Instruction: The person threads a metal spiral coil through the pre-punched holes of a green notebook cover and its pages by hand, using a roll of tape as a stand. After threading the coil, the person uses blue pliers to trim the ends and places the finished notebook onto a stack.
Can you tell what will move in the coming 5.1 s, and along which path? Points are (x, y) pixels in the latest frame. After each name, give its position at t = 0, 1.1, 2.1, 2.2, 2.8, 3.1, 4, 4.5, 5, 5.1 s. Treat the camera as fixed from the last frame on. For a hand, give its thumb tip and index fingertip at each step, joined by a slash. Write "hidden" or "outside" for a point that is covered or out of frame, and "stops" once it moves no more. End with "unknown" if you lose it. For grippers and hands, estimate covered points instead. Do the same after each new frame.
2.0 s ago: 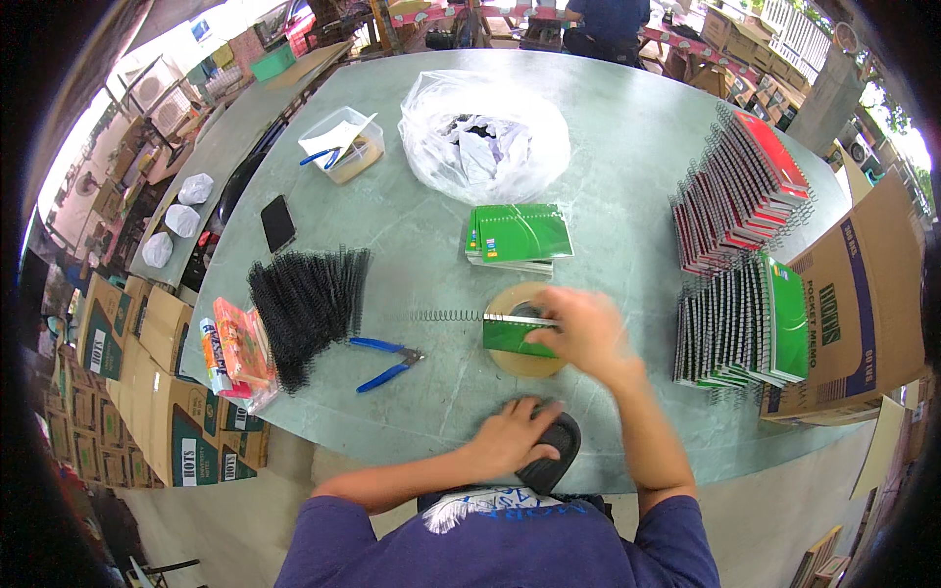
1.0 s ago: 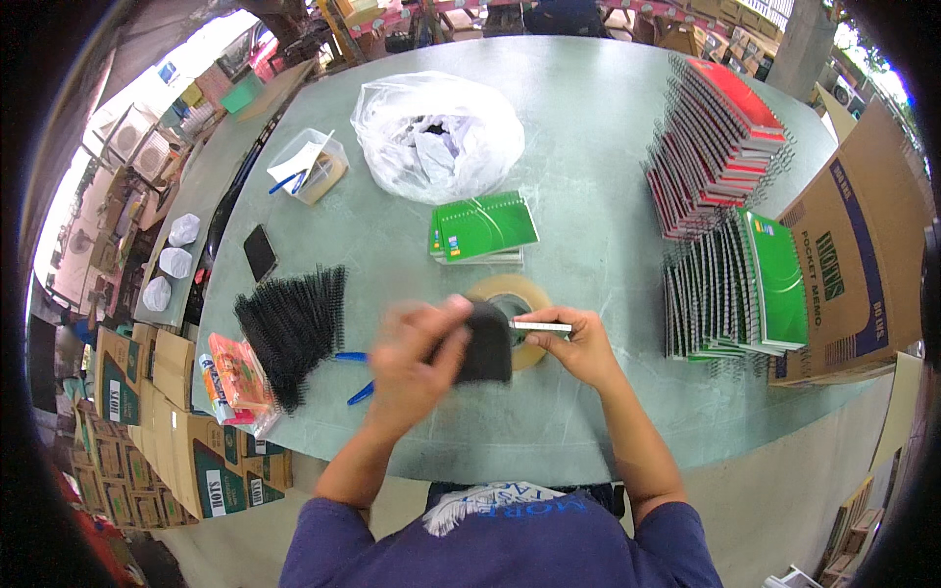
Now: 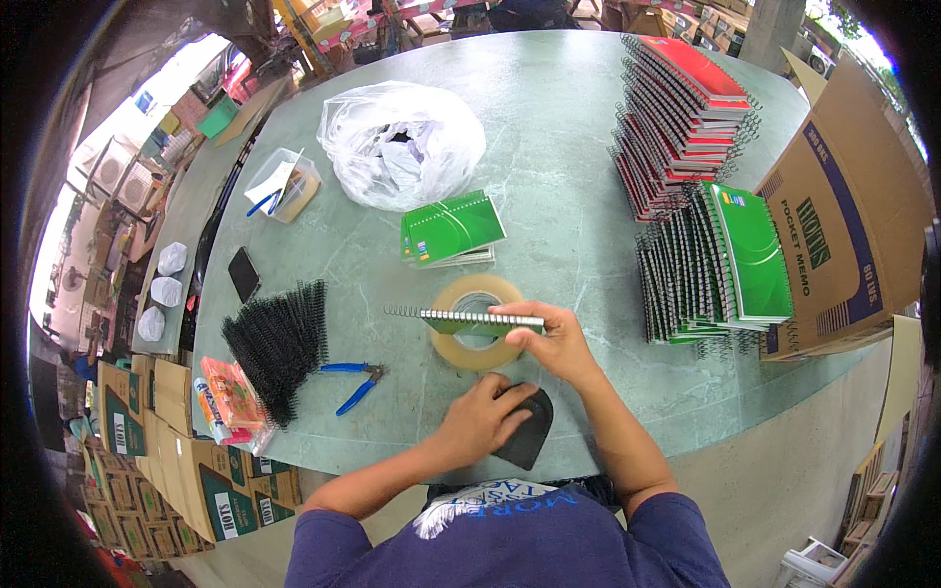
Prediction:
green notebook: (482, 322) (514, 326) (668, 291) (794, 207) (754, 248) stops
green notebook: (454, 225) (454, 225) (454, 225) (454, 225) (454, 225) (460, 228) (477, 321) (494, 312) stops
black spiral coil: (459, 316) (492, 317) (744, 212) (774, 198) (729, 251) stops
black spiral coil: hidden hidden hidden hidden hidden hidden hidden (326, 301) (372, 304) (395, 323)
left hand: (514, 412)/(524, 388) (526, 336)/(524, 309) (448, 297)/(433, 266) (418, 292)/(401, 266) (392, 353)/(388, 343) (361, 370)/(358, 359) (472, 345)/(468, 324) (342, 312)/(330, 315) (380, 312)/(376, 297) (408, 326)/(407, 311)
right hand: (505, 333)/(494, 314) (540, 338)/(538, 328) (661, 317)/(651, 286) (785, 291)/(791, 250) (507, 265)/(504, 240) (445, 266)/(432, 242) (465, 335)/(460, 292) (464, 328)/(464, 319) (463, 318)/(463, 307) (454, 316)/(453, 306)

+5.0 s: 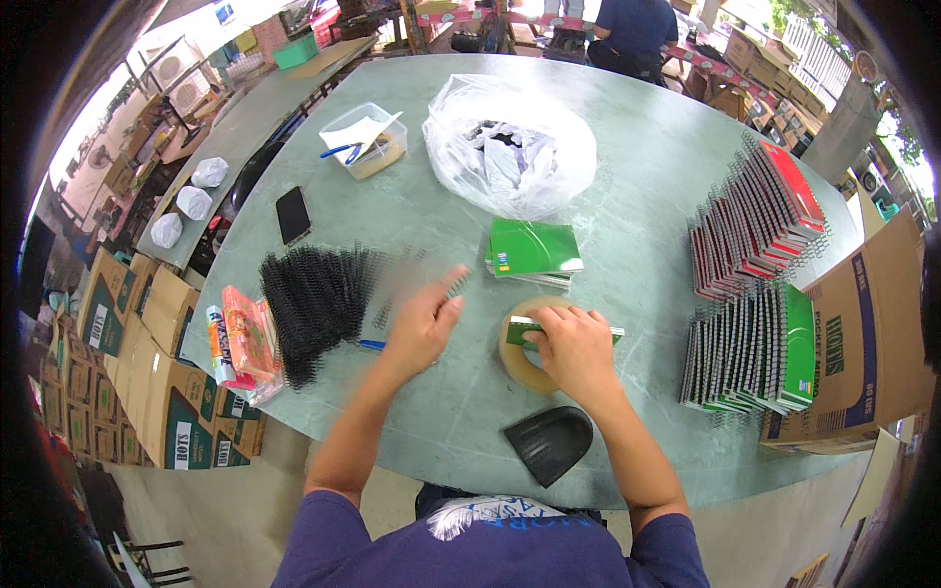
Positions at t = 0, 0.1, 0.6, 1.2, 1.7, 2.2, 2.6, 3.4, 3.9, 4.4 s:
black rubber pad: (550, 444) (550, 444) (550, 444) (550, 444) (497, 324) (510, 342) (544, 381) (554, 463) stops
green notebook: (563, 332) (561, 334) (561, 337) (553, 342) (562, 336) (561, 351) (561, 344) (544, 352) (563, 366) (574, 356)
black spiral coil: (438, 294) (462, 321) (478, 329) (471, 327) (542, 318) (538, 321) (535, 323) (523, 341) (546, 349) (555, 337)
left hand: (445, 304)/(444, 288) (475, 327)/(476, 312) (495, 331)/(492, 331) (487, 345)/(478, 325) (495, 355)/(505, 315) (503, 349)/(515, 322) (530, 353)/(543, 327) (566, 433)/(569, 406) (572, 364)/(573, 342) (576, 359)/(578, 339)
right hand: (531, 335)/(534, 325) (527, 331)/(529, 321) (529, 336)/(521, 326) (512, 335)/(514, 318) (570, 341)/(569, 326) (564, 363)/(562, 341) (565, 367)/(563, 344) (568, 368)/(565, 341) (578, 373)/(579, 350) (582, 364)/(586, 348)

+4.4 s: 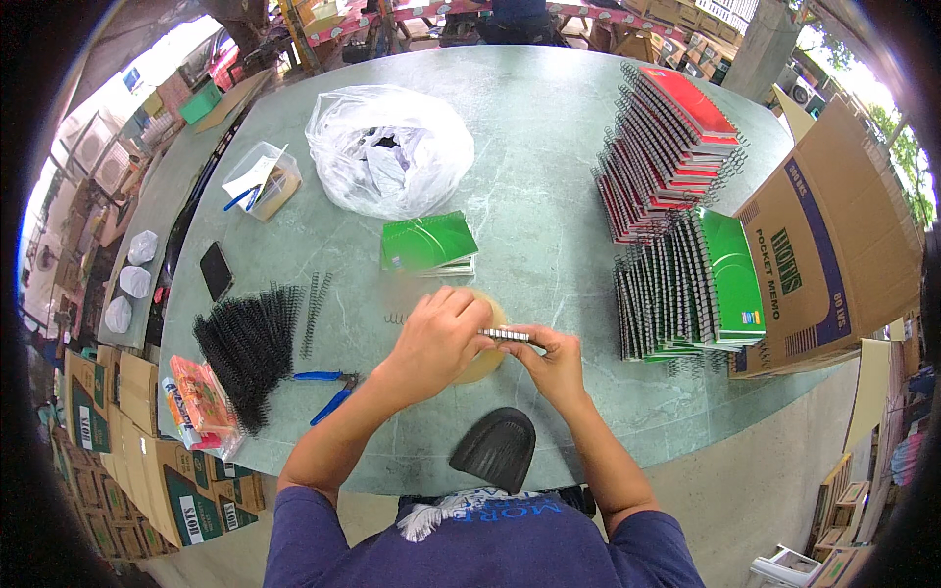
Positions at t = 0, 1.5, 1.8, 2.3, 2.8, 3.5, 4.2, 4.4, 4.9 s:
green notebook: (490, 340) (759, 254) (737, 265) stops
green notebook: (429, 241) (429, 241) (429, 241) (460, 248) (480, 324) (476, 319) (475, 319) (472, 321) (459, 328)
black spiral coil: (463, 326) (729, 236) (713, 267) stops
black spiral coil: hidden hidden hidden hidden (313, 299) (376, 326) (399, 328) (390, 325) (383, 327)
left hand: (487, 343)/(484, 323) (724, 329)/(767, 293) (621, 296)/(636, 246) (422, 294)/(416, 277) (327, 306)/(315, 306) (397, 336)/(385, 304) (413, 332)/(410, 325) (404, 321)/(401, 320) (394, 339)/(384, 328)
right hand: (504, 345)/(503, 329) (803, 351)/(797, 313) (788, 352)/(792, 323) (522, 286)/(528, 263) (456, 337)/(455, 317) (442, 331)/(447, 314) (437, 326)/(435, 317) (437, 329)/(432, 321) (421, 322)/(423, 303)

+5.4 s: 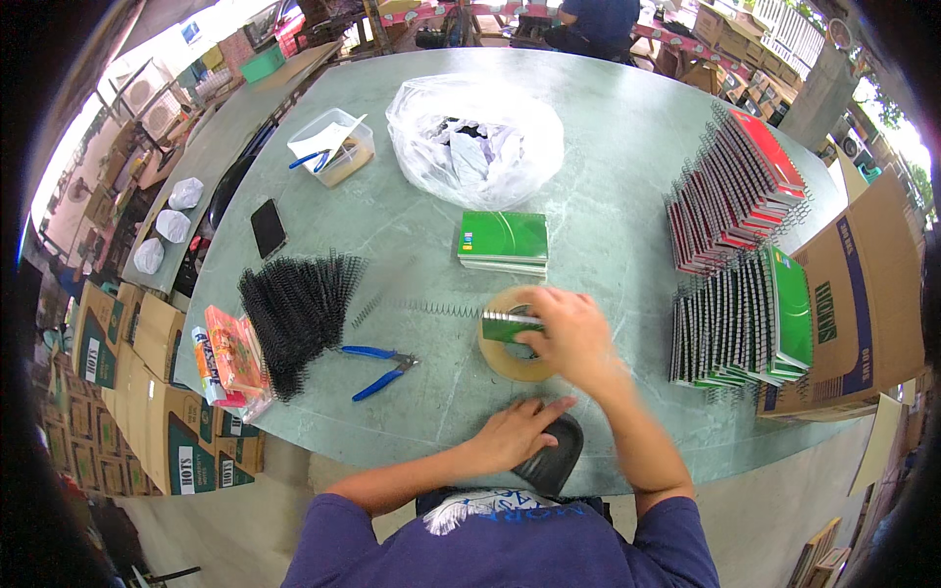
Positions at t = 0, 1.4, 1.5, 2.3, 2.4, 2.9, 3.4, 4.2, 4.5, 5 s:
black rubber pad: (550, 453) (528, 420) (528, 420) (528, 420) (528, 420) (528, 420) (528, 420) (513, 394) (519, 400) (526, 425)
green notebook: (532, 328) (557, 332) (558, 331) (559, 335) (555, 334) (555, 334) (557, 332) (550, 329) (555, 337) (559, 337)
black spiral coil: (463, 310) (499, 331) (493, 331) (491, 330) (480, 327) (493, 327) (492, 323) (474, 316) (497, 328) (488, 326)
left hand: (547, 431)/(551, 405) (485, 345)/(477, 327) (482, 341)/(474, 321) (521, 344)/(521, 325) (516, 341)/(515, 323) (519, 336)/(526, 310) (521, 336)/(516, 318) (492, 360)/(498, 336) (517, 382)/(521, 362) (521, 341)/(520, 324)
right hand: (525, 328)/(525, 307) (559, 338)/(554, 324) (559, 338)/(554, 322) (557, 346)/(553, 327) (556, 346)/(551, 328) (556, 345)/(551, 325) (558, 344)/(553, 323) (555, 343)/(552, 326) (556, 347)/(553, 331) (559, 347)/(557, 333)

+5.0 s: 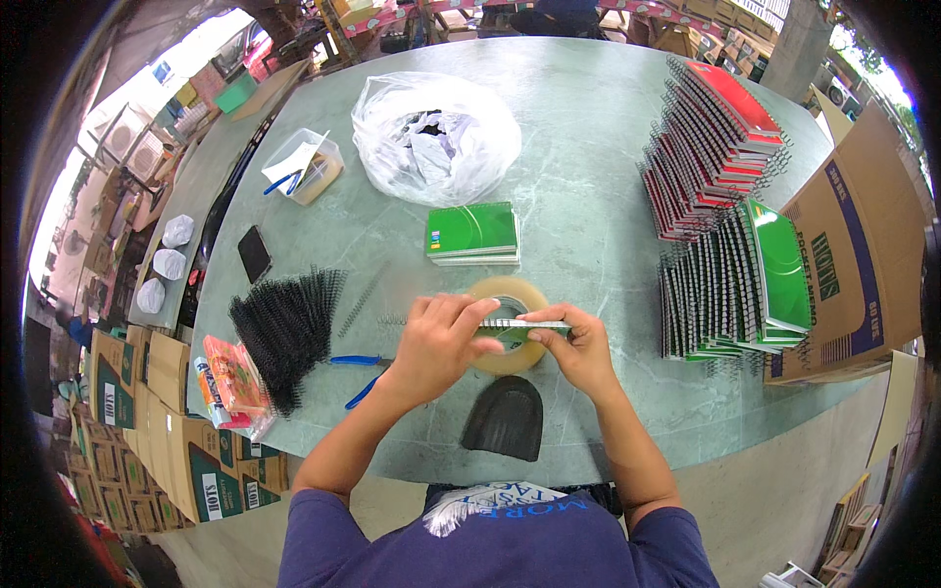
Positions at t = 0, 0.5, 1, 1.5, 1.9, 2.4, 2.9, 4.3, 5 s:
black rubber pad: (503, 419) (503, 419) (503, 419) (467, 353) (485, 370) (491, 429) (491, 429) (497, 386) (525, 354)
green notebook: (510, 328) (507, 330) (505, 331) (513, 327) (502, 330) (501, 338) (492, 342) (511, 332) (554, 336)
black spiral coil: (451, 323) (441, 324) (432, 321) (440, 323) (447, 324) (447, 337) (426, 341) (469, 320) (462, 318)
left hand: (487, 334)/(482, 317) (487, 332)/(480, 311) (488, 330)/(478, 317) (460, 362)/(462, 327) (476, 367)/(478, 347) (493, 344)/(484, 328) (497, 345)/(490, 329) (484, 350)/(493, 328) (511, 348)/(518, 325)
right hand: (530, 335)/(526, 320) (530, 334)/(524, 319) (528, 335)/(522, 320) (521, 330)/(516, 319) (522, 334)/(517, 327) (523, 348)/(515, 328) (506, 339)/(508, 324) (530, 343)/(524, 328) (541, 348)/(533, 327)

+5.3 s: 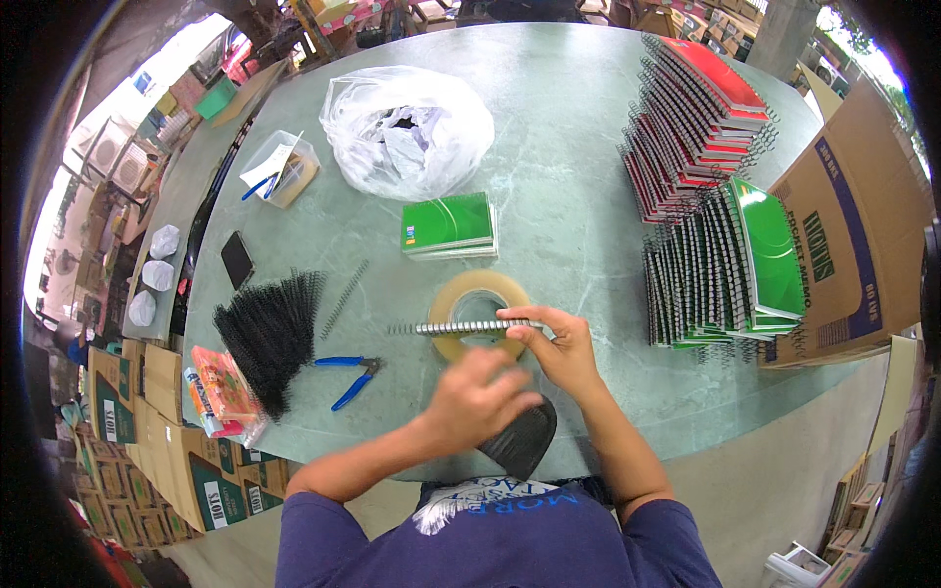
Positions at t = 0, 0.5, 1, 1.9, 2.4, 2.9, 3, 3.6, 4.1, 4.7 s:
green notebook: (476, 329) (502, 327) (479, 321) (479, 326) (488, 342) (785, 262) (773, 251) stops
green notebook: (447, 222) (447, 222) (447, 222) (447, 222) (447, 222) (447, 222) (447, 222) (452, 219) (482, 293) (493, 322)
black spiral coil: (459, 326) (477, 314) (476, 311) (472, 320) (468, 327) (751, 255) (744, 247) (751, 249) stops
left hand: (524, 407)/(526, 384) (501, 333)/(497, 304) (540, 338)/(541, 322) (520, 347)/(529, 331) (506, 350)/(513, 324) (541, 530)/(562, 522) outside (499, 456)/(511, 443) (442, 310)/(424, 270) (467, 338)/(458, 305)
right hand: (510, 335)/(505, 315) (524, 329)/(519, 308) (534, 334)/(532, 319) (527, 342)/(533, 330) (530, 342)/(528, 325) (789, 301)/(789, 281) (766, 307)/(767, 292) (437, 246)/(426, 225) (510, 295)/(514, 272) (519, 327)/(523, 311)

